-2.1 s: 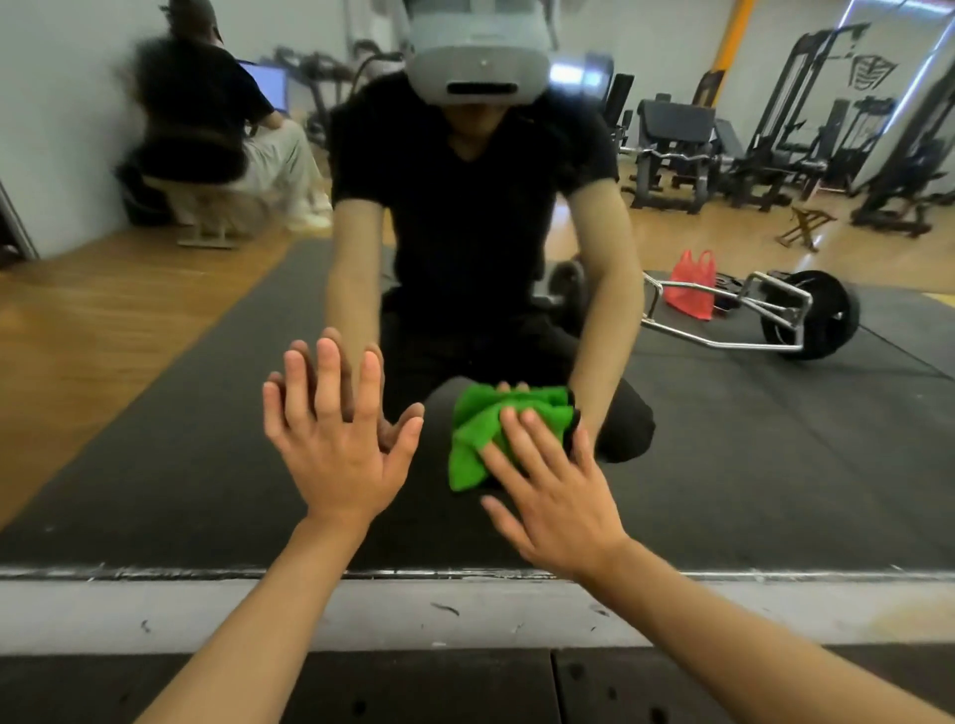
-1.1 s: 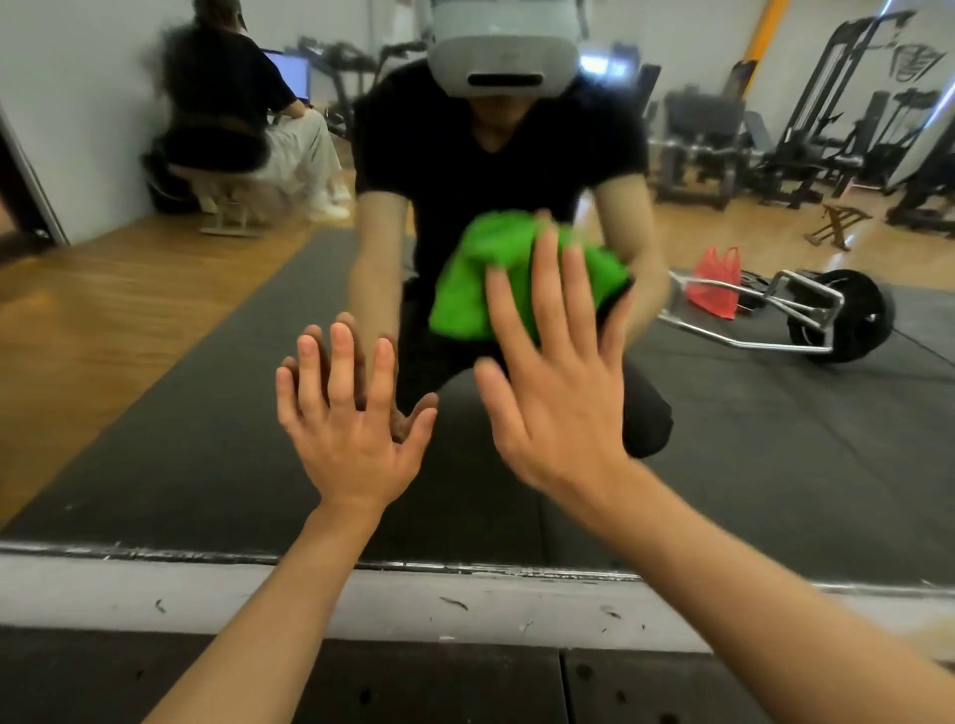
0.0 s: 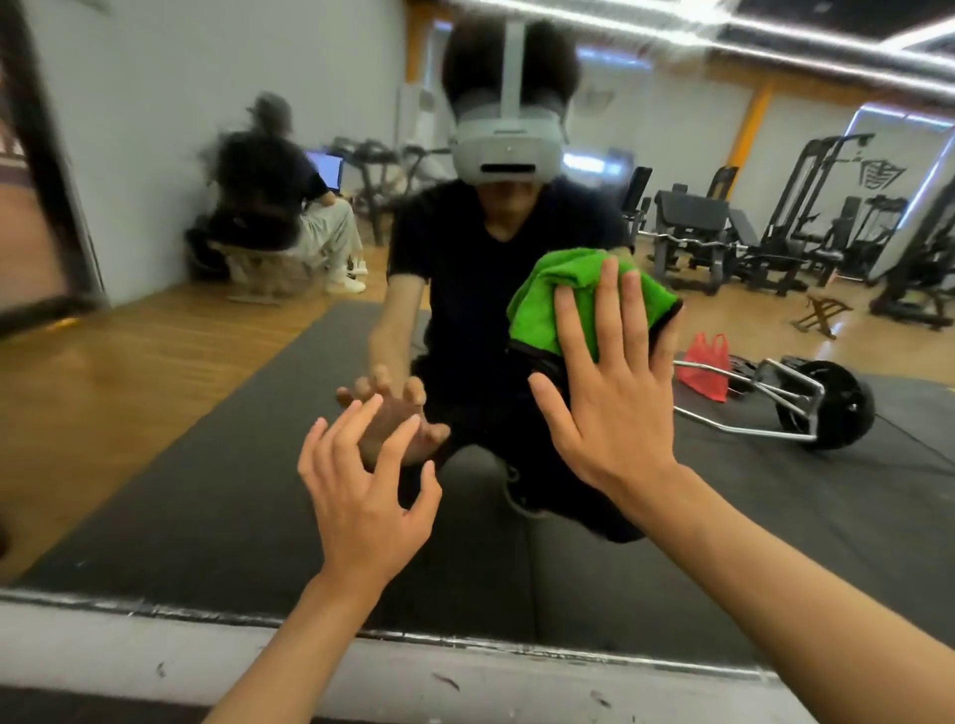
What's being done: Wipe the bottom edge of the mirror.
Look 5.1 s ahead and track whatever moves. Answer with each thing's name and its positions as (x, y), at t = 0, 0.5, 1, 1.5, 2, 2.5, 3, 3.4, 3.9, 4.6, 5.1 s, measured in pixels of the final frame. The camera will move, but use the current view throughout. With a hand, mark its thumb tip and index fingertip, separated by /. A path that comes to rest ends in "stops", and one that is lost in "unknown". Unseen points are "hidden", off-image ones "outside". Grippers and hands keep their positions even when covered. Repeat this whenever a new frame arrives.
green cleaning cloth with black trim: (591, 311) (685, 117) (608, 253) (567, 93) (659, 77) outside outside outside outside outside (651, 193)
left hand: (423, 455)/(406, 409) (482, 244)/(467, 140) (484, 247)/(474, 148) (485, 246)/(473, 144) (482, 246)/(471, 144) (483, 251)/(472, 147) (478, 249)/(469, 148) (483, 252)/(474, 152) stops
right hand: (539, 365)/(569, 282) (637, 202)/(644, 85) (607, 332)/(572, 236) (537, 188)/(515, 81) (584, 189)/(609, 68) (573, 67)/outside outside outside outside (684, 22)/outside (600, 248)/(622, 171)

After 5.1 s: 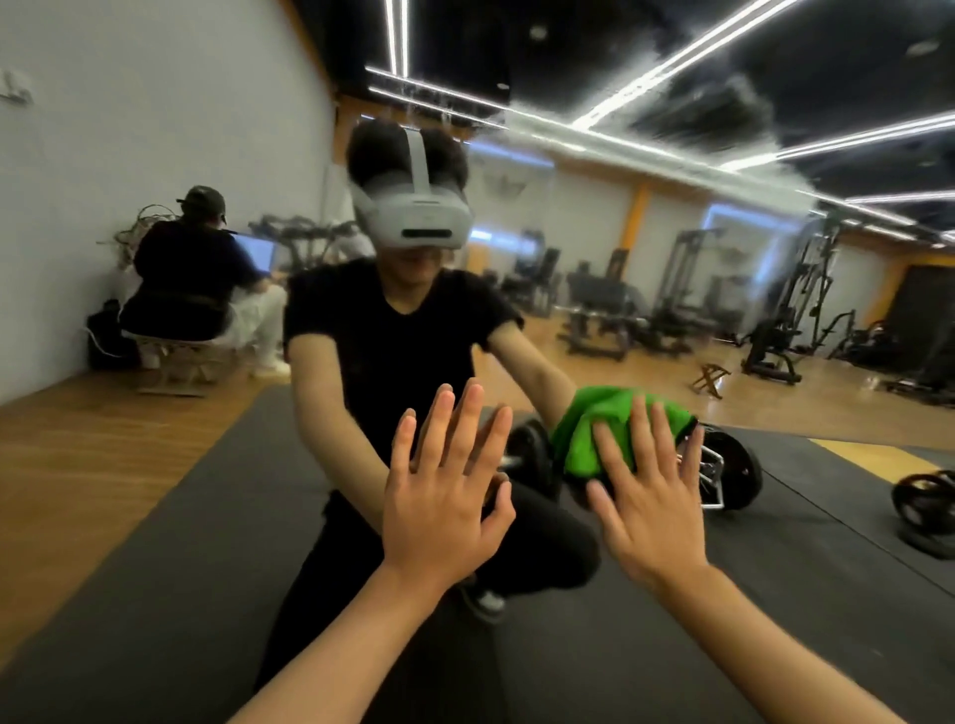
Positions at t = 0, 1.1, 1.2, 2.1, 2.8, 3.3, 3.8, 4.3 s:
green cleaning cloth with black trim: (622, 431) (638, 383) (684, 375) (718, 390) (723, 388) (783, 289) (795, 197) (730, 126)
left hand: (496, 471)/(493, 400) (491, 471)/(488, 400) (489, 472)/(487, 399) (650, 400)/(634, 325) (622, 399)/(616, 326) (623, 400)/(624, 326) (616, 407)/(628, 331) (615, 405)/(621, 332)
right hand: (589, 471)/(599, 409) (615, 422)/(625, 357) (659, 410)/(673, 347) (691, 429)/(715, 364) (691, 430)/(714, 365) (741, 326)/(764, 256) (744, 247)/(761, 162) (681, 183)/(679, 88)

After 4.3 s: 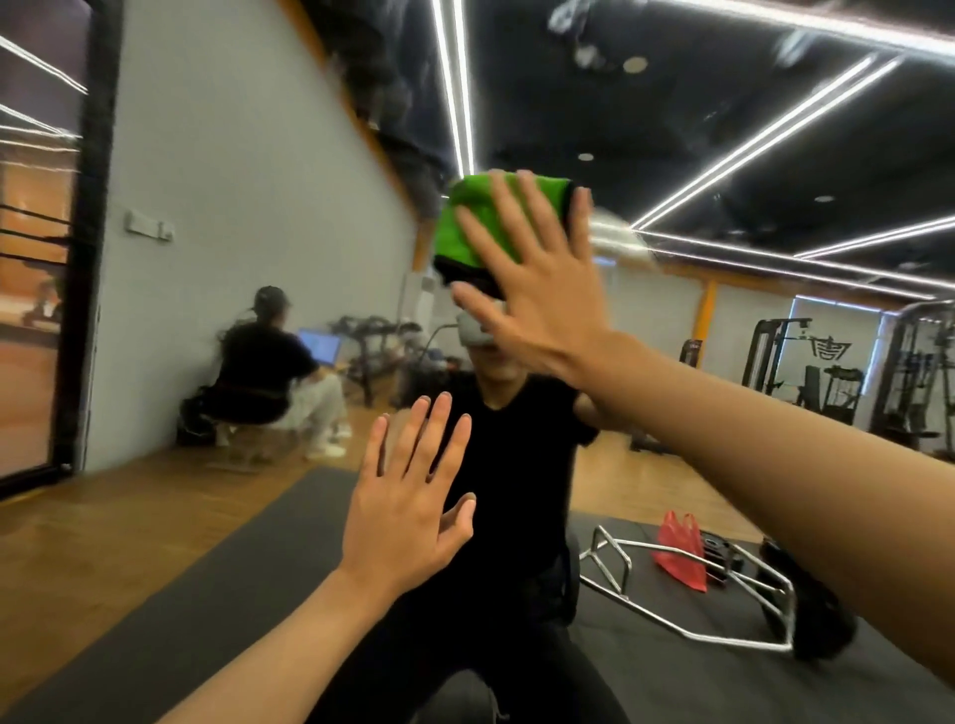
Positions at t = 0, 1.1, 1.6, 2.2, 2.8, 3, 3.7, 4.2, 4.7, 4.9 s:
green cleaning cloth with black trim: (504, 231) (553, 231) (570, 257) (573, 180) (585, 75) (493, 13) outside (682, 30) outside (409, 5)
left hand: (464, 484)/(454, 410) (466, 490)/(460, 411) (460, 493)/(456, 413) (461, 503)/(465, 417) (494, 349)/(481, 261) (485, 351)/(476, 258) stops
right hand: (456, 278)/(464, 206) (503, 285)/(512, 212) (537, 310)/(543, 232) (518, 227)/(541, 152) (524, 111)/(556, 42) (430, 43)/outside (669, 11)/outside (626, 71)/outside (486, 7)/outside (354, 42)/outside

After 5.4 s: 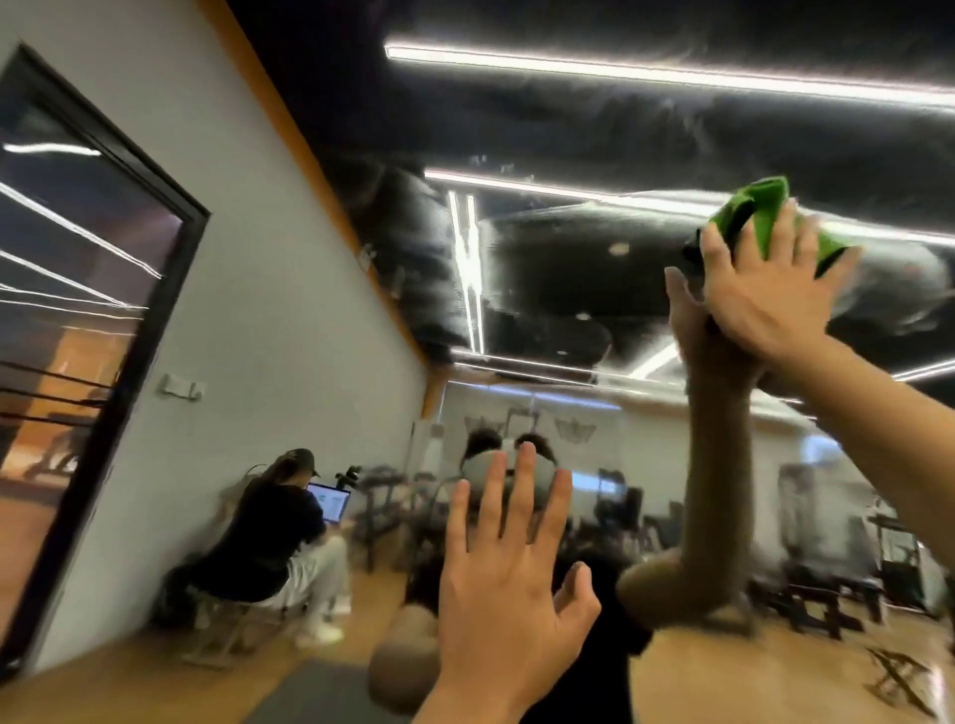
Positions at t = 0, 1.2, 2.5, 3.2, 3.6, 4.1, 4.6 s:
green cleaning cloth with black trim: (767, 233) (469, 297) (766, 339) (889, 356) outside (784, 274) outside
left hand: (573, 580)/(554, 471) (556, 569)/(545, 468) (565, 564)/(544, 464) (762, 505)/(719, 406) (767, 506)/(726, 405) (751, 505)/(711, 409) (765, 510)/(730, 406)
right hand: (704, 234)/(742, 213) (412, 342)/(437, 272) (739, 384)/(743, 315) (863, 396)/(846, 325) outside (754, 314)/(748, 254) (899, 270)/(928, 232)

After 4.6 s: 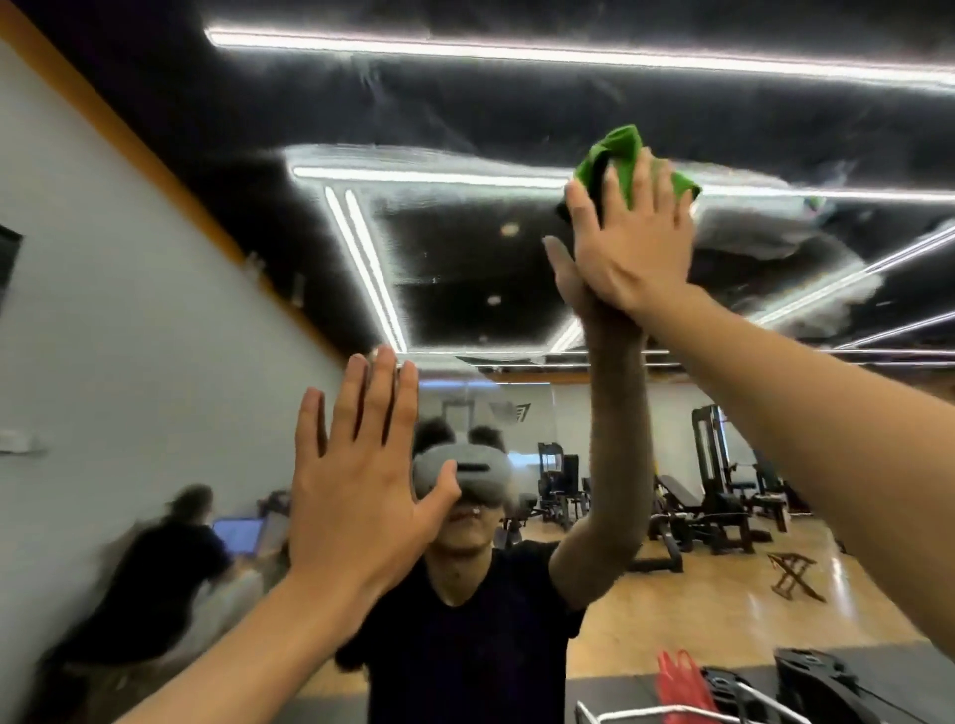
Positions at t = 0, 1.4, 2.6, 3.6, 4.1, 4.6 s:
green cleaning cloth with black trim: (627, 181) (776, 337) (477, 304) (607, 357) (641, 393) (397, 338)
left hand: (445, 462)/(401, 362) (426, 446)/(394, 360) (421, 443)/(399, 370) (387, 602)/(350, 488) (380, 602)/(321, 488) (382, 597)/(321, 486)
right hand: (558, 203)/(596, 165) (754, 366)/(761, 319) (422, 337)/(445, 275) (533, 383)/(606, 323) (608, 450)/(614, 364) (312, 396)/(361, 311)

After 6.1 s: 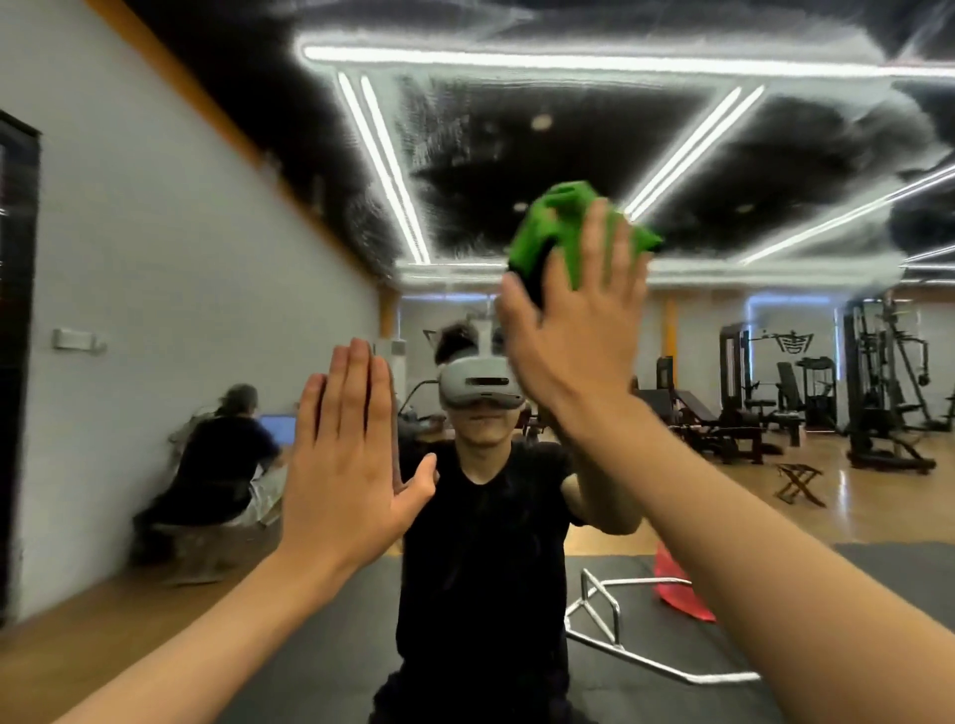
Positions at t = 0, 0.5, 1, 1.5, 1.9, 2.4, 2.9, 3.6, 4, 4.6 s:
green cleaning cloth with black trim: (579, 242) (608, 271) (539, 204) (510, 228) (645, 189) (430, 198) (688, 164) (452, 234) (539, 486) (553, 371)
left hand: (424, 444)/(369, 349) (422, 448)/(368, 352) (424, 450)/(371, 356) (422, 453)/(370, 354) (428, 455)/(375, 357) (420, 452)/(368, 355) (427, 460)/(375, 358) (423, 448)/(368, 351) (424, 467)/(390, 367) (413, 648)/(418, 550)
right hand: (510, 271)/(552, 214) (574, 317)/(576, 246) (478, 238)/(509, 175) (477, 270)/(471, 204) (584, 201)/(617, 163) (402, 240)/(395, 178) (629, 200)/(672, 148) (410, 284)/(409, 219) (500, 555)/(496, 472) (502, 422)/(525, 344)

